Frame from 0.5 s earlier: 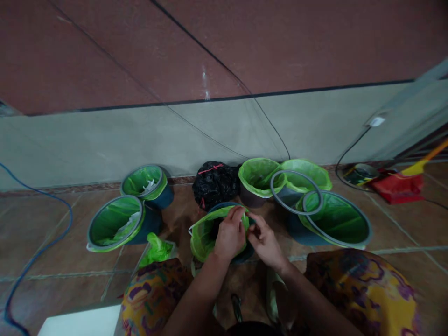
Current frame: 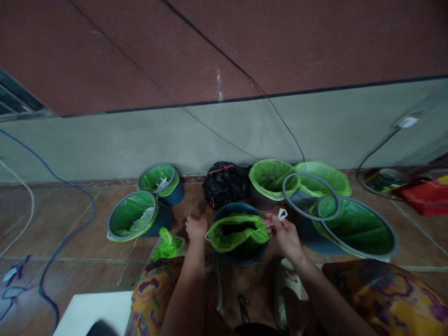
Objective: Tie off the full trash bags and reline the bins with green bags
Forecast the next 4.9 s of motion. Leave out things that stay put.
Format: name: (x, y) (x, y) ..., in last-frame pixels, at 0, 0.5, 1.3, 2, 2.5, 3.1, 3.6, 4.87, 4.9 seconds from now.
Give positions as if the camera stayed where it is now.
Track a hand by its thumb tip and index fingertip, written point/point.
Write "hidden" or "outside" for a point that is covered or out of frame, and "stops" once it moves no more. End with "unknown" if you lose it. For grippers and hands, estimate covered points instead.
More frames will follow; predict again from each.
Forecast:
right hand: (272, 214)/(265, 216) (272, 217)/(265, 218) (238, 218)/(243, 224) (256, 204)/(253, 206) (240, 203)/(236, 209) (251, 215)/(249, 214) (253, 218)/(249, 218) (260, 212)/(256, 214) (260, 213)/(257, 215)

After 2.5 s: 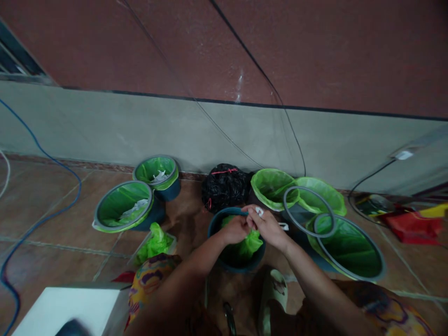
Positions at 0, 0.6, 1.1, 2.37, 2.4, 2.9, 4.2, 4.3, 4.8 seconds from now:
left hand: (252, 228)/(253, 235) (251, 221)/(251, 232) (250, 230)/(251, 232) (242, 223)/(244, 228) (242, 223)/(243, 228) (241, 219)/(242, 225) (248, 226)/(248, 226) stops
right hand: (249, 210)/(242, 215) (255, 224)/(252, 221) (257, 227)/(251, 226) (262, 222)/(257, 222) (262, 222)/(257, 223) (264, 226)/(260, 228) (252, 225)/(249, 230) (252, 223)/(250, 229) (251, 230)/(249, 237)

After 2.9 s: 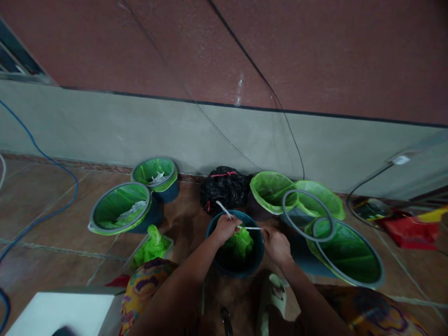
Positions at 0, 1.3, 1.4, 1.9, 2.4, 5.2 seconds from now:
left hand: (239, 222)/(240, 229) (247, 229)/(246, 229) (247, 229)/(245, 228) (244, 230)/(246, 229) (241, 222)/(244, 222) (233, 251)/(235, 248)
right hand: (263, 230)/(259, 231) (251, 228)/(248, 234) (251, 227)/(249, 233) (249, 233)/(248, 241) (243, 221)/(238, 224) (243, 245)/(245, 228)

